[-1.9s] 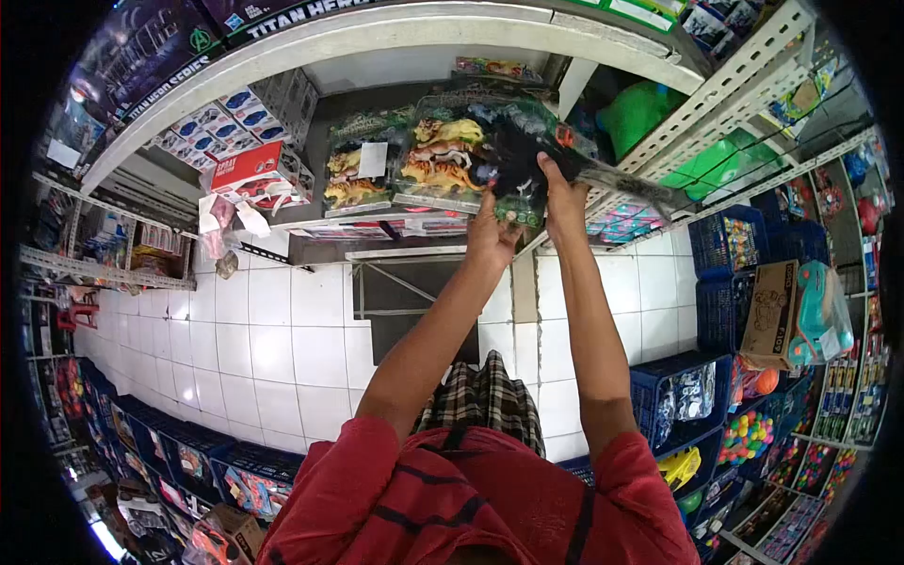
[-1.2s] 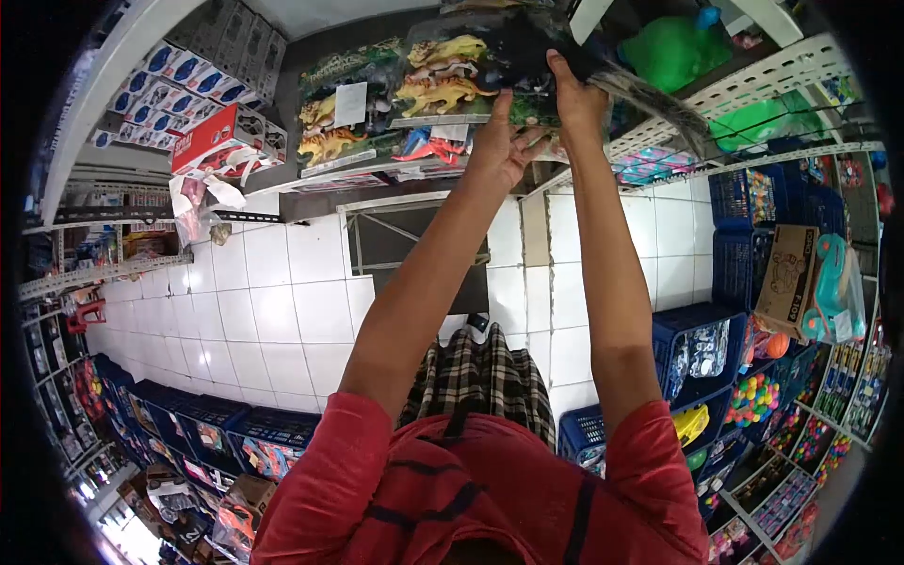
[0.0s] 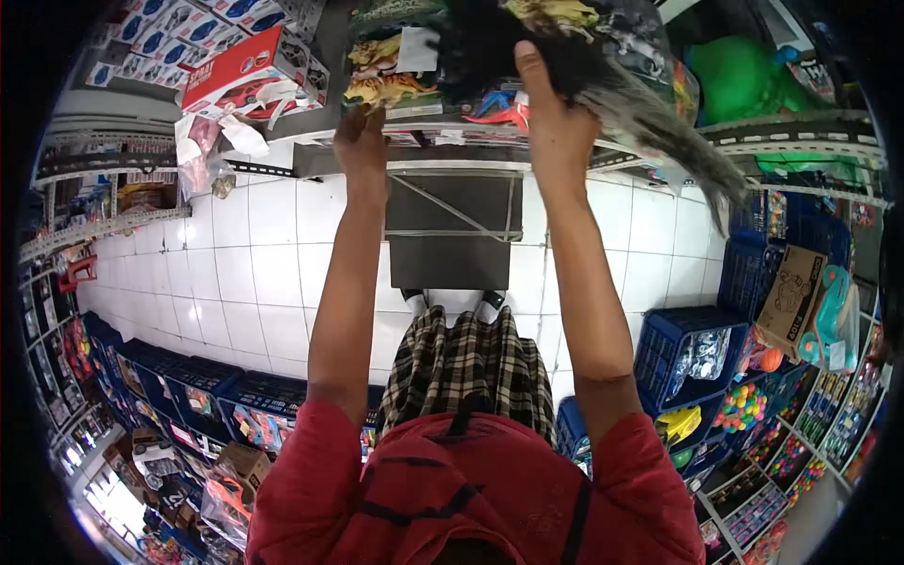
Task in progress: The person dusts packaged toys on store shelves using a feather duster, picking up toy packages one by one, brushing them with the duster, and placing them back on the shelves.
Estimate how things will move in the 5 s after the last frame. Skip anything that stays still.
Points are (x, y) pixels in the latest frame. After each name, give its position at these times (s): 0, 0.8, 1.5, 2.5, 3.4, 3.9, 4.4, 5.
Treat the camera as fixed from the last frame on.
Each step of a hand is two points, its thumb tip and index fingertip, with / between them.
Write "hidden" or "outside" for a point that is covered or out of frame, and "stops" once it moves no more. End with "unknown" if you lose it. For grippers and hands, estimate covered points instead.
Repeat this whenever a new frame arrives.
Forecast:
black and grey feather duster: (593, 85) (466, 82) (494, 95) (537, 286) (627, 466) (654, 441) (682, 511) (505, 507)
toy animal pack with white label: (398, 56) (423, 59) (416, 48) (391, 168) (559, 181) (559, 207) (531, 180) (536, 162)
left hand: (379, 108)/(370, 105) (356, 78)/(344, 79) (364, 68)/(339, 70) (326, 305)/(285, 274) (426, 390)/(393, 322) (442, 411)/(421, 328) (410, 364)/(403, 305) (374, 362)/(397, 306)
right hand: (523, 51)/(524, 86) (432, 77)/(456, 102) (462, 78)/(467, 116) (419, 300)/(453, 251) (511, 503)/(576, 410) (567, 462)/(634, 393) (600, 546)/(672, 477) (457, 493)/(459, 475)

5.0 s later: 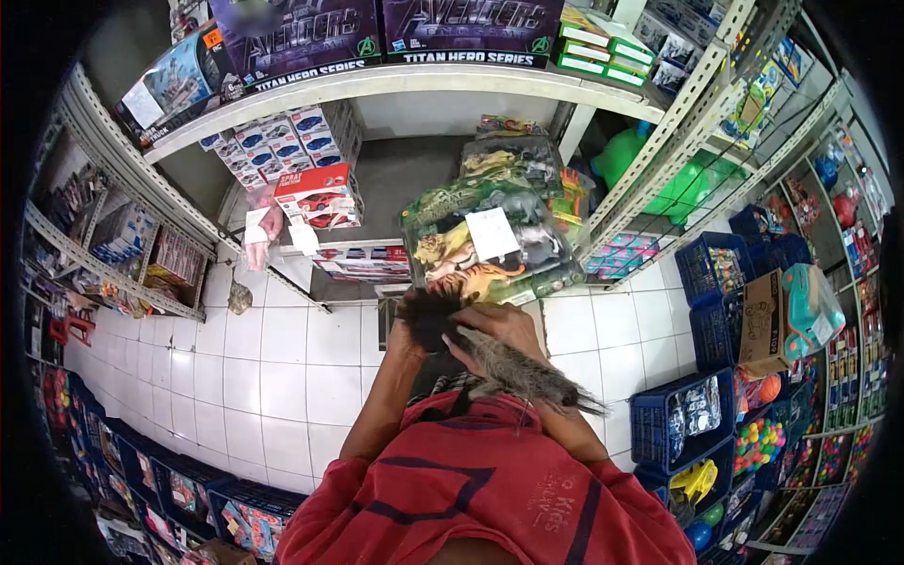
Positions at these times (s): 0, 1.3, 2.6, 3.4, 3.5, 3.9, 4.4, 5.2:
black and grey feather duster: (487, 355) (632, 293) (589, 294) (539, 291) (517, 301) (482, 320) (539, 291) (610, 258)
toy animal pack with white label: (487, 243) (467, 214) (450, 262) (472, 279) (475, 283) (498, 297) (485, 312) (493, 303)
left hand: (412, 292)/(422, 277) (422, 326)/(421, 288) (400, 296)/(392, 269) (434, 308)/(405, 262) (438, 310)/(409, 263) (441, 319)/(419, 276) (414, 298)/(405, 276) (351, 317)/(394, 284)
right hand: (457, 340)/(456, 316) (618, 287)/(629, 262) (556, 264)/(566, 265) (507, 266)/(524, 251) (485, 284)/(498, 259) (453, 290)/(450, 263) (498, 274)/(506, 260) (585, 254)/(595, 237)

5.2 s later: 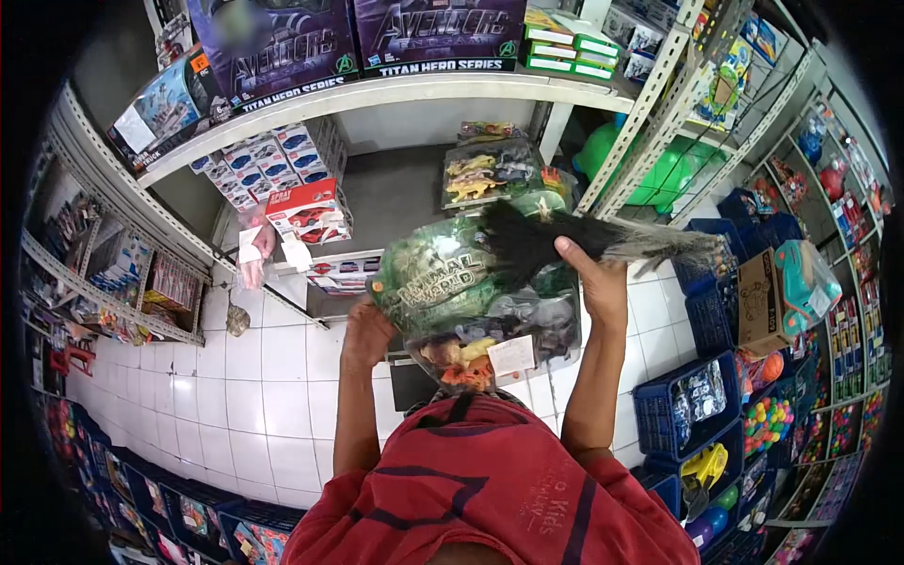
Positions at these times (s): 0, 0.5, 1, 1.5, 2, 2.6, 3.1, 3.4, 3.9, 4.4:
black and grey feather duster: (586, 242) (524, 244) (551, 273) (533, 273) (578, 225) (565, 228) (545, 231) (572, 243) (569, 249) (596, 260)
toy animal pack with white label: (480, 297) (472, 319) (473, 308) (463, 325) (472, 310) (466, 332) (463, 336) (464, 336) (464, 338) (466, 331)
left hand: (346, 319)/(384, 286) (444, 330)/(446, 302) (435, 315)/(439, 295) (437, 316)/(439, 307) (408, 321)/(412, 294) (389, 311)/(382, 277) (465, 306)/(441, 199) (461, 306)/(433, 195) (446, 308)/(461, 233) (481, 300)/(478, 253)
right hand: (561, 239)/(571, 223) (487, 272)/(498, 234) (505, 273)/(521, 261) (489, 272)/(502, 252) (554, 229)/(568, 212) (533, 229)/(539, 221) (508, 243)/(525, 222) (522, 254)/(538, 226) (528, 254)/(554, 234) (561, 253)/(575, 243)

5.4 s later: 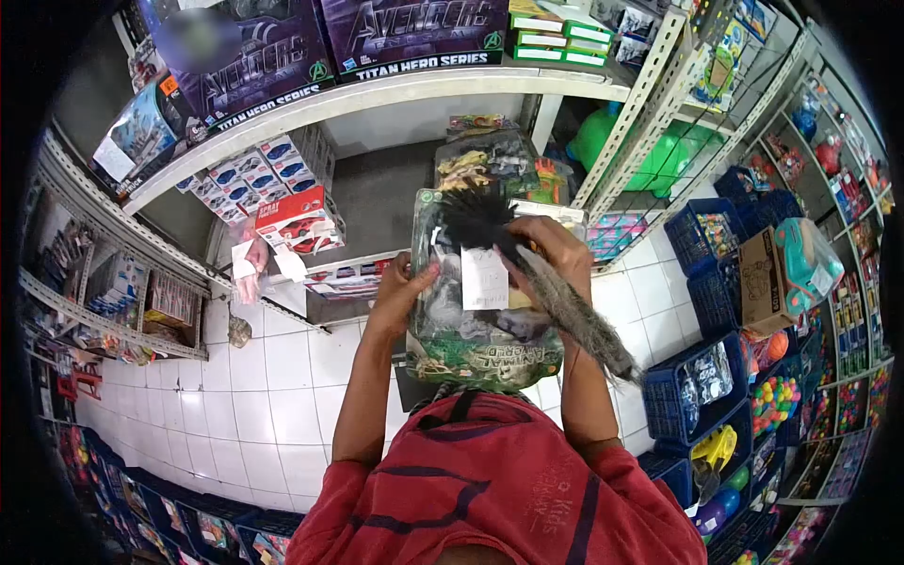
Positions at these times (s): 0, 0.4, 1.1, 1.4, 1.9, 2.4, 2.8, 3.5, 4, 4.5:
black and grey feather duster: (534, 275) (537, 257) (507, 300) (498, 319) (502, 321) (504, 321) (571, 291) (572, 269) (576, 245) (554, 267)
toy animal pack with white label: (487, 294) (478, 302) (478, 292) (471, 287) (470, 282) (468, 280) (460, 279) (476, 282) (485, 279) (475, 274)
left hand: (437, 266)/(427, 257) (435, 275)/(427, 267) (410, 269)/(416, 265) (403, 265)/(411, 263) (402, 260)/(403, 257) (400, 257)/(402, 255) (399, 259)/(399, 257) (420, 269)/(413, 257) (453, 290)/(433, 259) (451, 305)/(433, 268)
right hand: (516, 245)/(525, 226) (508, 236)/(515, 215) (464, 296)/(483, 284) (457, 317)/(475, 297) (463, 331)/(480, 301) (466, 326)/(476, 304) (524, 303)/(538, 280) (531, 266)/(546, 251) (544, 224)/(552, 208) (528, 233)/(528, 204)

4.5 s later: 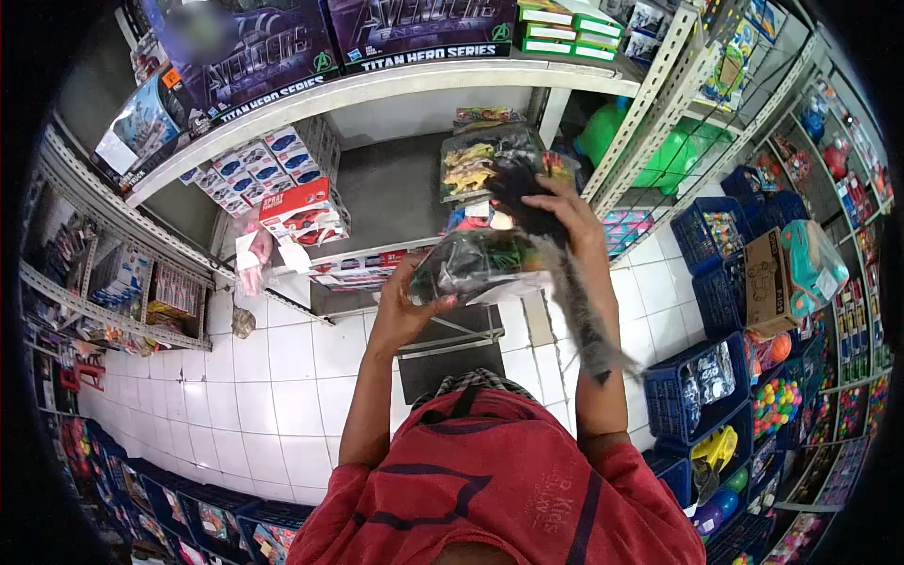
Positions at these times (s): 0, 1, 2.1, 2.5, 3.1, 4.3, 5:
black and grey feather duster: (561, 264) (494, 341) (503, 282) (510, 227) (525, 202) (487, 234) (557, 247)
toy animal pack with white label: (480, 268) (483, 247) (493, 256) (496, 263) (502, 280) (494, 271) (463, 261)
left hand: (455, 300)/(438, 262) (383, 256)/(414, 249) (411, 261)/(424, 260) (432, 273)/(433, 259) (445, 280)/(435, 263) (425, 283)/(417, 261) (400, 274)/(396, 264)
right hand: (534, 229)/(535, 199) (488, 307)/(469, 289) (447, 304)/(461, 271) (451, 230)/(470, 213) (476, 187)/(492, 172) (442, 217)/(455, 194) (518, 247)/(535, 229)

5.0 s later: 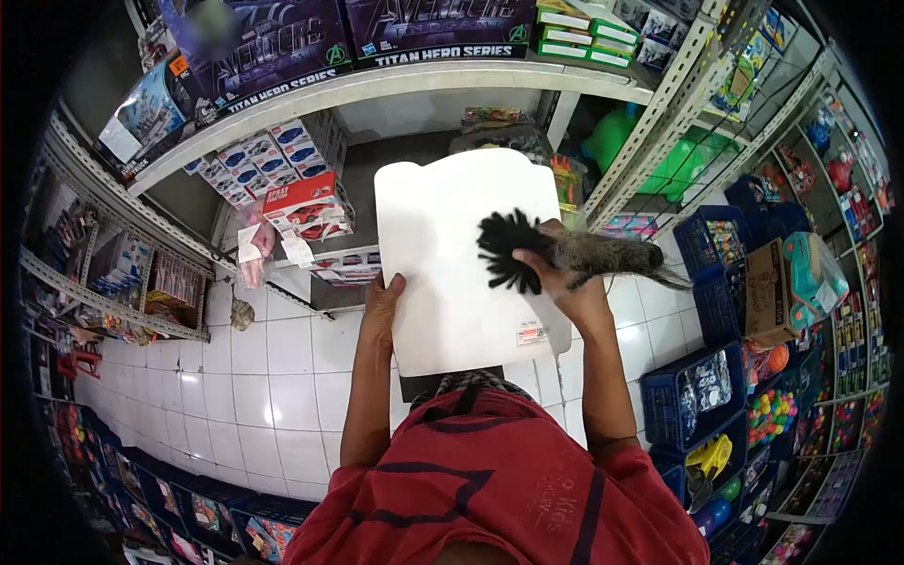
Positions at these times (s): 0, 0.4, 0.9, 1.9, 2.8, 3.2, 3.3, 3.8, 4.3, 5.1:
black and grey feather duster: (568, 253) (509, 271) (556, 217) (563, 294) (585, 272) (582, 272) (568, 274) (570, 281) (508, 284) (498, 254)
toy animal pack with white label: (470, 263) (492, 264) (476, 261) (470, 244) (487, 231) (491, 221) (477, 225) (457, 227) (472, 230) (404, 245)
left hand: (407, 273)/(402, 263) (425, 278)/(412, 258) (412, 271)/(407, 259) (406, 259)/(406, 253) (372, 267)/(403, 248) (437, 287)/(435, 264) (458, 285)/(442, 268) (408, 278)/(419, 268) (399, 284)/(432, 266) (398, 305)/(366, 279)
right hand: (529, 252)/(547, 234) (458, 266)/(469, 247) (507, 218)/(523, 197) (507, 293)/(533, 258) (573, 258)/(576, 259) (574, 258)/(570, 255) (559, 259)/(559, 253) (520, 277)/(534, 267) (489, 297)/(461, 274) (467, 242)/(480, 220)

